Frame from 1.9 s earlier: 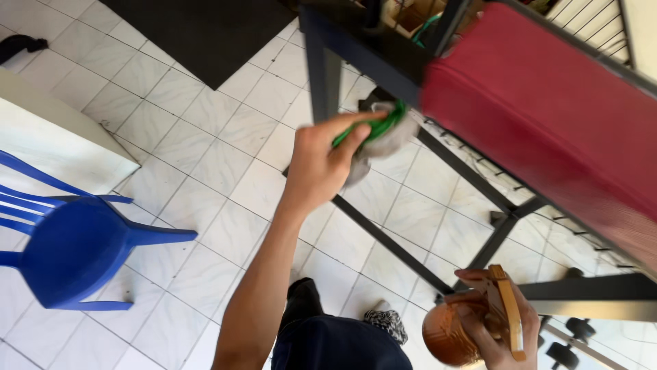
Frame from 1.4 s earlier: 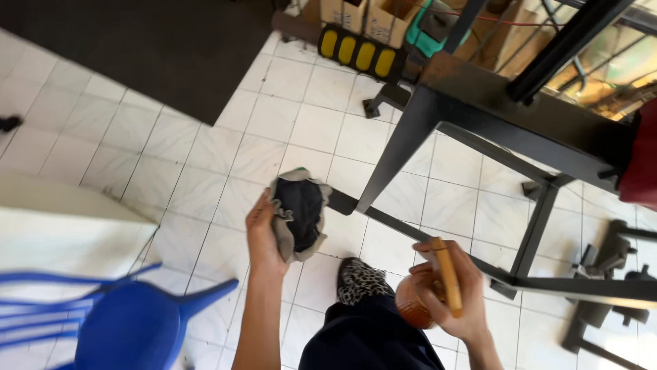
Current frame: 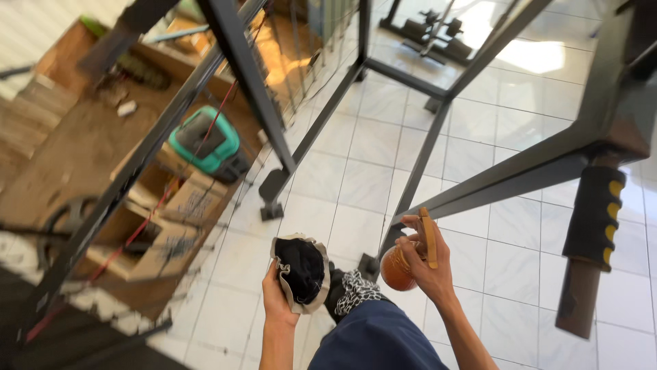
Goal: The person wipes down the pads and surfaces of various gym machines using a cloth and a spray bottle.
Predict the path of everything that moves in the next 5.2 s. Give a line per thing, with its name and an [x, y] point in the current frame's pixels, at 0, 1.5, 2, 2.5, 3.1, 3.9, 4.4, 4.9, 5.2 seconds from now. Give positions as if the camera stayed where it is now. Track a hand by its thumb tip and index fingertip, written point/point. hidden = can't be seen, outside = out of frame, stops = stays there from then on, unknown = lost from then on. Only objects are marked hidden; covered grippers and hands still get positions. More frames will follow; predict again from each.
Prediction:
gray, green and black cloth: [302, 272] [339, 49] outside outside outside outside outside outside outside
amber spray bottle: [409, 257] outside outside outside [469, 22] [468, 43] [463, 36] [455, 41] [458, 40]
left hand: [280, 257]/[296, 248] [329, 30]/[340, 35] outside outside outside outside outside outside outside
right hand: [404, 240]/[405, 223] outside outside outside [473, 15]/[478, 4] [462, 42]/[466, 33] [456, 36]/[458, 28] [456, 32]/[460, 23] [457, 34]/[463, 25]

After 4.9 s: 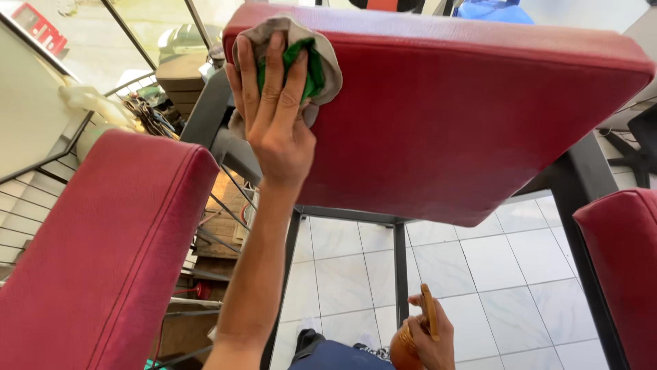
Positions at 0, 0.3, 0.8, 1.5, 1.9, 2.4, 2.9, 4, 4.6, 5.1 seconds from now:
gray, green and black cloth: [289, 70] [305, 179] [314, 185] [313, 126] [439, 142] [489, 161] [398, 133] [312, 36] [440, 35] [385, 39]
amber spray bottle: [416, 334] [419, 329] [422, 308] [472, 267] [489, 299] [509, 307] [495, 321] [496, 267] [507, 214] [476, 330]
left hand: [304, 96]/[305, 71] [312, 185]/[322, 170] [315, 195]/[326, 178] [319, 144]/[328, 114] [455, 154]/[489, 134] [502, 183]/[532, 171] [409, 160]/[435, 151] [364, 8]/[352, 9] [518, 20]/[500, 27] [459, 17]/[447, 9]
right hand: [412, 317]/[411, 300] [414, 319]/[414, 300] [415, 292]/[418, 276] [467, 249]/[472, 222] [490, 279]/[495, 254] [506, 289]/[512, 265] [495, 300]/[498, 278] [483, 232]/[489, 211] [514, 174]/[533, 151] [475, 303]/[488, 271]

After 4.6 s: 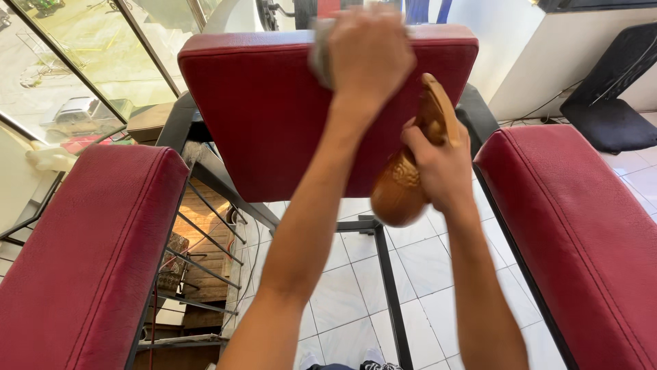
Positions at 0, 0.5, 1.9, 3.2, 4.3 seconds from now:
gray, green and black cloth: [344, 46] [310, 56] [345, 205] [426, 222] [601, 287]
amber spray bottle: [413, 164] [423, 276] [428, 339] outside outside
left hand: [392, 29]/[384, 36] [358, 33]/[350, 30] [336, 195]/[331, 180] [413, 200]/[436, 194] [569, 281]/[596, 268]
right hand: [409, 133]/[419, 115] [418, 252]/[425, 226] [424, 316]/[422, 302] [469, 348]/[482, 340] outside

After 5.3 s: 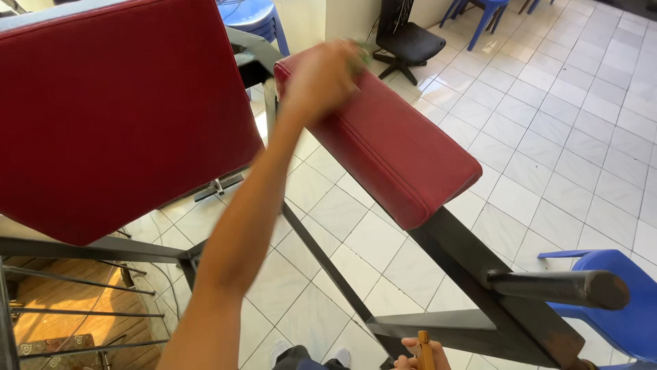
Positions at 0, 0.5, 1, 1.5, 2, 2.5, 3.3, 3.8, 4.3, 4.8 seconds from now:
gray, green and black cloth: [349, 60] [358, 111] [208, 332] outside [241, 357] outside outside outside outside outside
amber spray bottle: [399, 335] [382, 335] [267, 305] [9, 234] outside outside [91, 254] [102, 223] [119, 242] [130, 243]
left hand: [356, 91]/[368, 85] [384, 136]/[410, 125] [213, 331]/[208, 340] outside [229, 355]/[237, 352] outside outside outside outside outside

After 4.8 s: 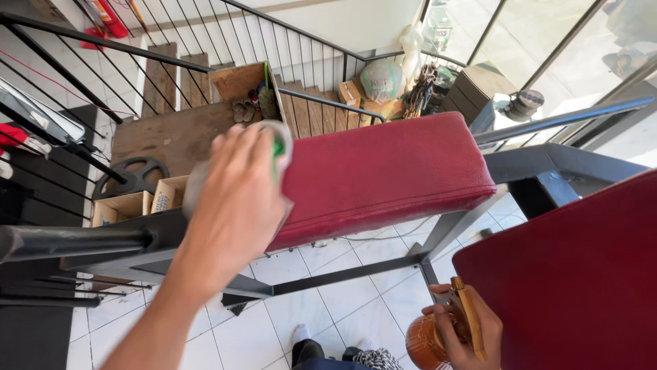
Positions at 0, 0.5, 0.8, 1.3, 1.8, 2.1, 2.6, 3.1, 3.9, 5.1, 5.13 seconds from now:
gray, green and black cloth: [257, 159] [350, 138] [269, 155] [224, 212] [398, 128] [470, 103] [277, 278] [323, 290] [355, 305] outside outside
amber spray bottle: [439, 329] [410, 335] [404, 333] [404, 327] [390, 346] [413, 341] [401, 314] [437, 342] outside outside outside
left hand: [283, 166]/[276, 141] [410, 110]/[374, 140] [306, 123]/[266, 152] [205, 210]/[210, 172] [412, 106]/[406, 102] [543, 129]/[542, 134] [277, 326]/[312, 286] [305, 278]/[325, 283] [353, 275]/[370, 290] outside outside
right hand: [438, 303]/[435, 291] [410, 312]/[412, 295] [401, 309]/[399, 293] [398, 301]/[397, 291] [383, 318]/[379, 304] [410, 316]/[410, 307] [401, 294]/[400, 276] [451, 311]/[455, 313] outside outside outside

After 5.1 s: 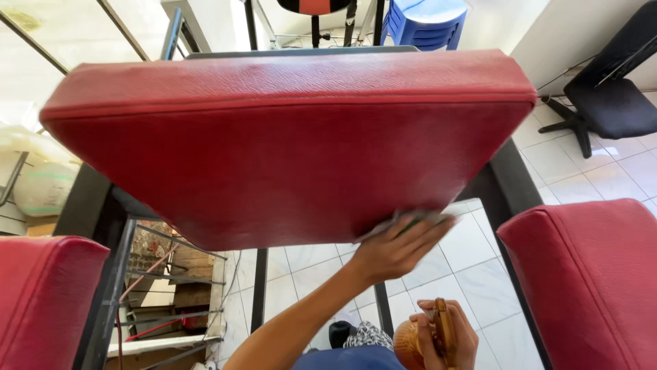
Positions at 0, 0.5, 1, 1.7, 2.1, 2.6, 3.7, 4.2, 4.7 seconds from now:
gray, green and black cloth: [406, 223] [401, 131] [269, 117] [285, 332] outside outside outside outside outside
amber spray bottle: [422, 337] [441, 339] outside outside outside outside outside outside hidden
left hand: [430, 235]/[452, 217] [414, 144]/[448, 142] [276, 135]/[292, 123] [288, 332]/[291, 314] outside outside outside outside outside
right hand: [424, 313]/[422, 307] [440, 315]/[439, 310] outside/[426, 369] outside outside outside outside outside unknown

